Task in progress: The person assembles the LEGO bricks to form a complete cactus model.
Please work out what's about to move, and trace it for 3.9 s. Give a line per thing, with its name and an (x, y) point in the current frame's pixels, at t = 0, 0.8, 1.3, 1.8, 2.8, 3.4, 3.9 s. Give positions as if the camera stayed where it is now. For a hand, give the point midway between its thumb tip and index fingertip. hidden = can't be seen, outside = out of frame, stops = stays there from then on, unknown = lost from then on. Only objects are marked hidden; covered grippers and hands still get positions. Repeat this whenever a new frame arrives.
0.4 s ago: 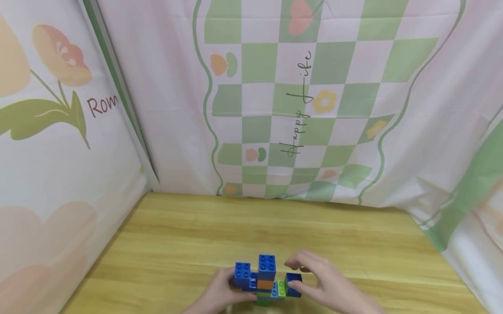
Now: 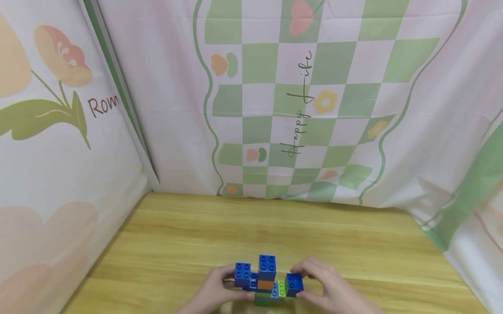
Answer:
multicolored LEGO cactus model: (266, 281) (267, 277) (264, 271) (265, 264) (265, 254) stops
left hand: (263, 282) (258, 274) (257, 266) (258, 258) (257, 246) stops
right hand: (303, 283) (307, 279) (306, 267) (306, 258) (301, 248) stops

